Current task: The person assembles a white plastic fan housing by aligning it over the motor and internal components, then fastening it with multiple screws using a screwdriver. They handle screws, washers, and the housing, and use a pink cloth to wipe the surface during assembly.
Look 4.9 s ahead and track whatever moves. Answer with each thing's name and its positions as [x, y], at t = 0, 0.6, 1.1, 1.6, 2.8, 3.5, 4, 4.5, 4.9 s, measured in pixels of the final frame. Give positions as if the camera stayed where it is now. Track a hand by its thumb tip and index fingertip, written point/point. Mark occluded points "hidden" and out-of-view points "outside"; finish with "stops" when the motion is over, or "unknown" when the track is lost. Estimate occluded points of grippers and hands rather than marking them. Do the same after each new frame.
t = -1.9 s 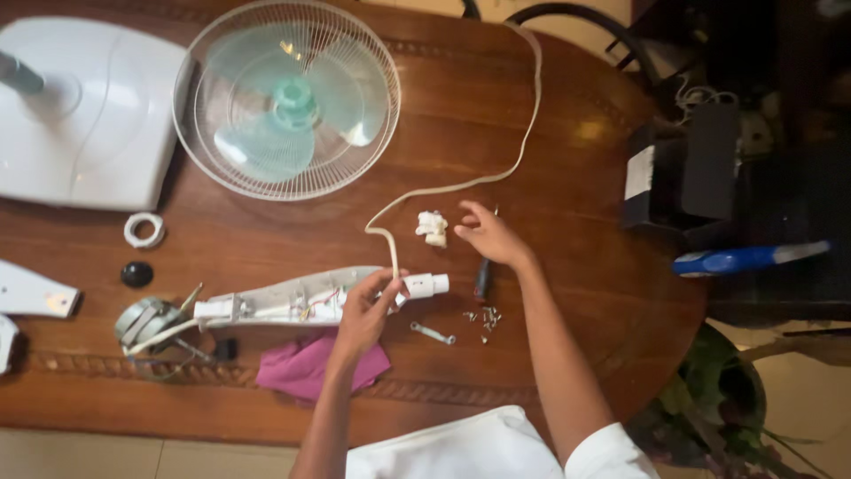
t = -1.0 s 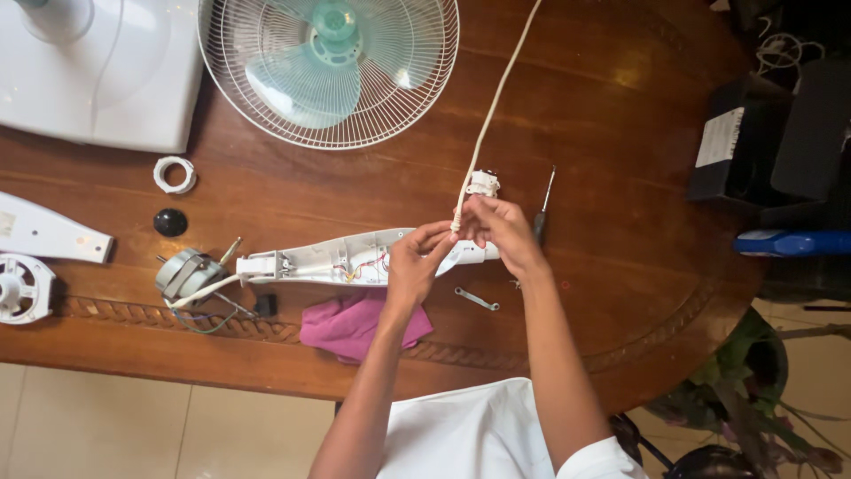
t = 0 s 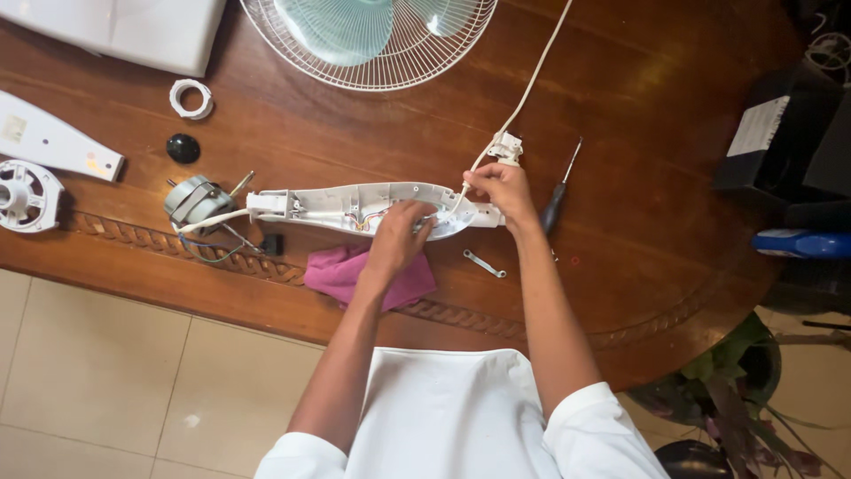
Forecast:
white power cord: [527, 93] [534, 74] [525, 78] [538, 66] [532, 81] [556, 80] stops
black and red screwdriver: [558, 193] [558, 193] [558, 193] [558, 193] [558, 193] [558, 193] [578, 186] [596, 183] [485, 191]
white fan housing with wiring: [366, 209] [377, 211] [375, 207] [377, 208] [376, 204] [393, 211] stops
left hand: [434, 220]/[434, 210] [459, 211]/[453, 205] [457, 209]/[452, 207] [457, 213]/[450, 211] [459, 211]/[449, 195] [520, 229]/[528, 215] [559, 241]/[593, 207] [614, 189]/[602, 176] [485, 197]/[472, 192]
right hand: [466, 176]/[468, 176] [462, 180]/[466, 187] [463, 182]/[464, 188] [462, 187]/[464, 194] [474, 177]/[493, 181] [599, 231]/[598, 227] [630, 255]/[626, 251] [579, 228]/[579, 222] [498, 234]/[493, 240]

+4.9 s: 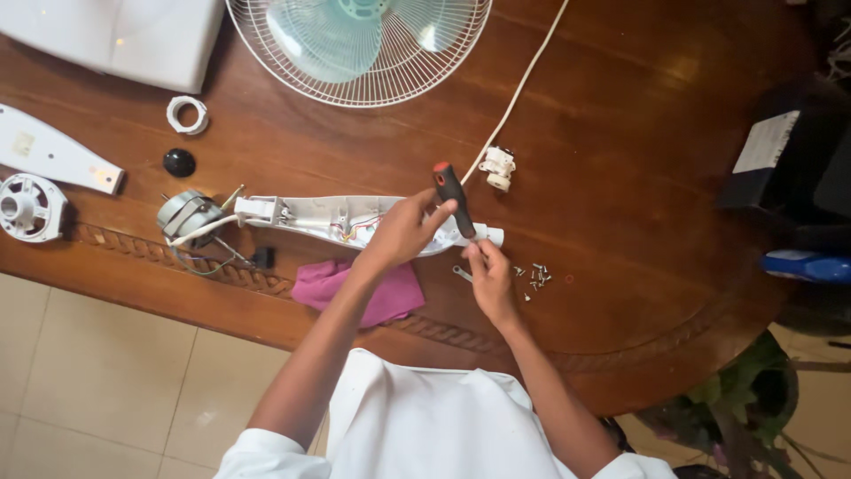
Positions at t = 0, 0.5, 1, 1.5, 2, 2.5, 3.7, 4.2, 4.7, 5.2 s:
black and red screwdriver: [456, 204] [482, 200] [484, 198] [458, 220] [464, 209] [556, 205] [530, 262] stops
left hand: [451, 209]/[441, 204] [446, 250]/[408, 194] [449, 250]/[408, 194] [450, 250]/[410, 193] [452, 248]/[410, 191] [443, 250]/[424, 192] [402, 265]/[386, 231] [407, 313]/[397, 291] [394, 305]/[401, 298] [220, 364]/[235, 353]
right hand: [470, 246]/[466, 252] [488, 254]/[488, 255] [479, 252]/[480, 251] [465, 252]/[469, 255] [470, 244]/[470, 248] [547, 229]/[539, 237] [477, 309]/[473, 288] [484, 318]/[484, 303] [448, 328]/[443, 319] [309, 312]/[308, 304]

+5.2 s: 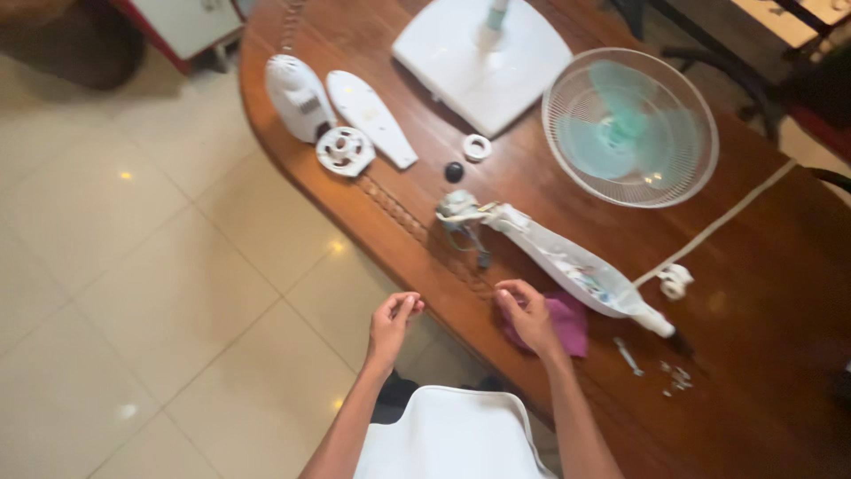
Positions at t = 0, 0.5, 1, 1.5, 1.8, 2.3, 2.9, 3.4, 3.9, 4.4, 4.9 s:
white plastic housing cover: [370, 117] [370, 117] [370, 117] [370, 117] [370, 117] [359, 113] [381, 119] [418, 46] [349, 156] [300, 262] [379, 340]
left hand: [409, 299]/[417, 298] [302, 281]/[311, 287] [298, 203]/[302, 202] [324, 92]/[331, 93] [348, 86]/[354, 84] [354, 120]/[391, 116] [359, 131]/[412, 119] [385, 72]/[439, 17] [355, 127]/[383, 124] [350, 170]/[372, 176] [366, 277]/[428, 242]
right hand: [500, 294]/[496, 289] [411, 250]/[410, 248] [362, 172]/[362, 173] [372, 145]/[374, 144] [380, 162]/[383, 161] [370, 167]/[374, 167] [365, 179]/[369, 180] [351, 184]/[359, 185] [292, 212]/[319, 219] [252, 349]/[278, 359] [362, 454]/[370, 446]

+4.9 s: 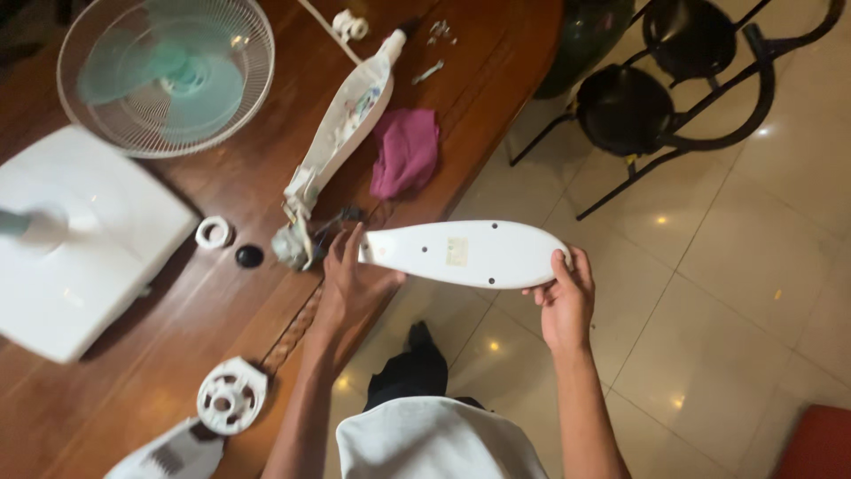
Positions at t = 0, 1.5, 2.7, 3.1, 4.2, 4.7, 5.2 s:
white plastic housing cover: [461, 253] [482, 72] [339, 68] [337, 69] [336, 75] stops
white fan housing with wiring: [348, 122] [348, 122] [348, 122] [355, 97] stops
left hand: [402, 279]/[360, 222] [473, 125]/[435, 100] [324, 123]/[300, 105] [321, 126]/[297, 105] [321, 133]/[296, 111] stops
right hand: [560, 250]/[552, 247] [514, 54]/[508, 11] [384, 62]/[344, 31] [381, 63]/[339, 32] [380, 66]/[338, 35] [380, 69]/[339, 39] [381, 74]/[341, 41]

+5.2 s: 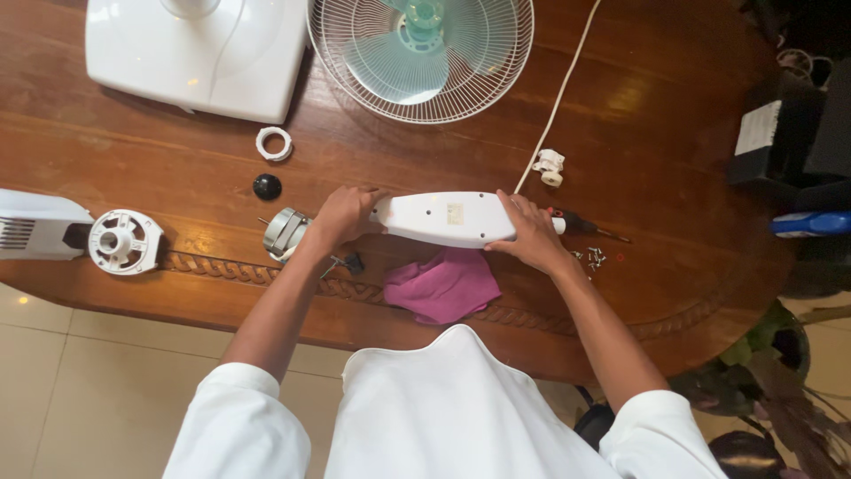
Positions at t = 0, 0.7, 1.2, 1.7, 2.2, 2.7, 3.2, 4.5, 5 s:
left hand: [383, 233]/[389, 192] [397, 228]/[394, 185] [402, 228]/[395, 183] [424, 243]/[394, 181] [401, 233]/[364, 201] [472, 206]/[450, 182] [471, 198]/[447, 190] [452, 200]/[433, 202] [449, 200]/[436, 198]
right hand: [486, 252]/[501, 192] [482, 249]/[505, 192] [483, 251]/[508, 195] [485, 248]/[502, 195] [486, 250]/[502, 197] [483, 251]/[501, 198] [479, 239]/[501, 196] [487, 254]/[508, 215] [446, 263]/[459, 215]

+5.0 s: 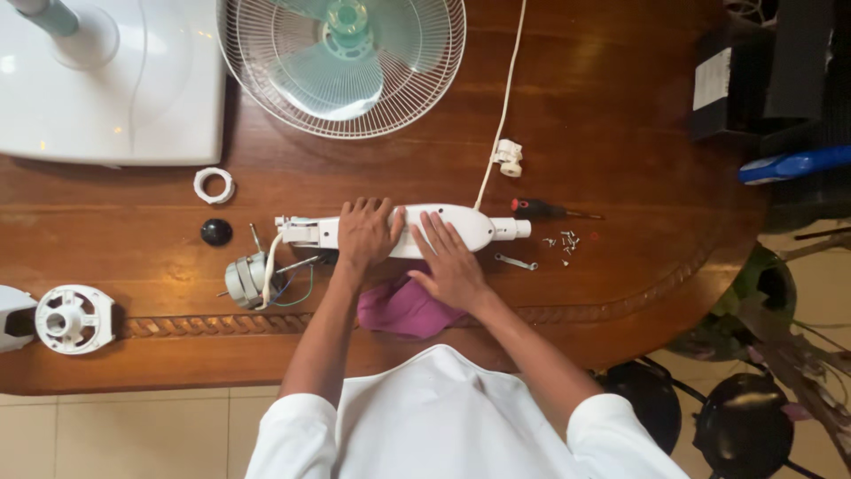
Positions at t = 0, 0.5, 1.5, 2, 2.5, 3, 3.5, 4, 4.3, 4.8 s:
white plastic housing cover: [408, 229] [411, 227] [414, 230] [416, 231] [408, 230] [406, 233] [423, 246] stops
white fan housing with wiring: [403, 238] [407, 236] [410, 237] [413, 238] [405, 239] [404, 245] [417, 259] stops
left hand: [403, 210]/[390, 210] [424, 205]/[414, 203] [461, 210]/[440, 208] [460, 205]/[442, 208] [446, 201]/[434, 204] [453, 204]/[447, 203] [530, 293]/[533, 287] [543, 302]/[544, 291] [548, 314]/[544, 302] [550, 297]/[547, 293]
right hand: [410, 276]/[415, 225] [447, 264]/[436, 227] [478, 234]/[495, 217] [478, 235]/[496, 218] [498, 263]/[511, 244] [544, 319]/[548, 311] [568, 306]/[559, 299] [602, 303]/[594, 298] [590, 293]/[584, 288] [596, 302]/[596, 294]

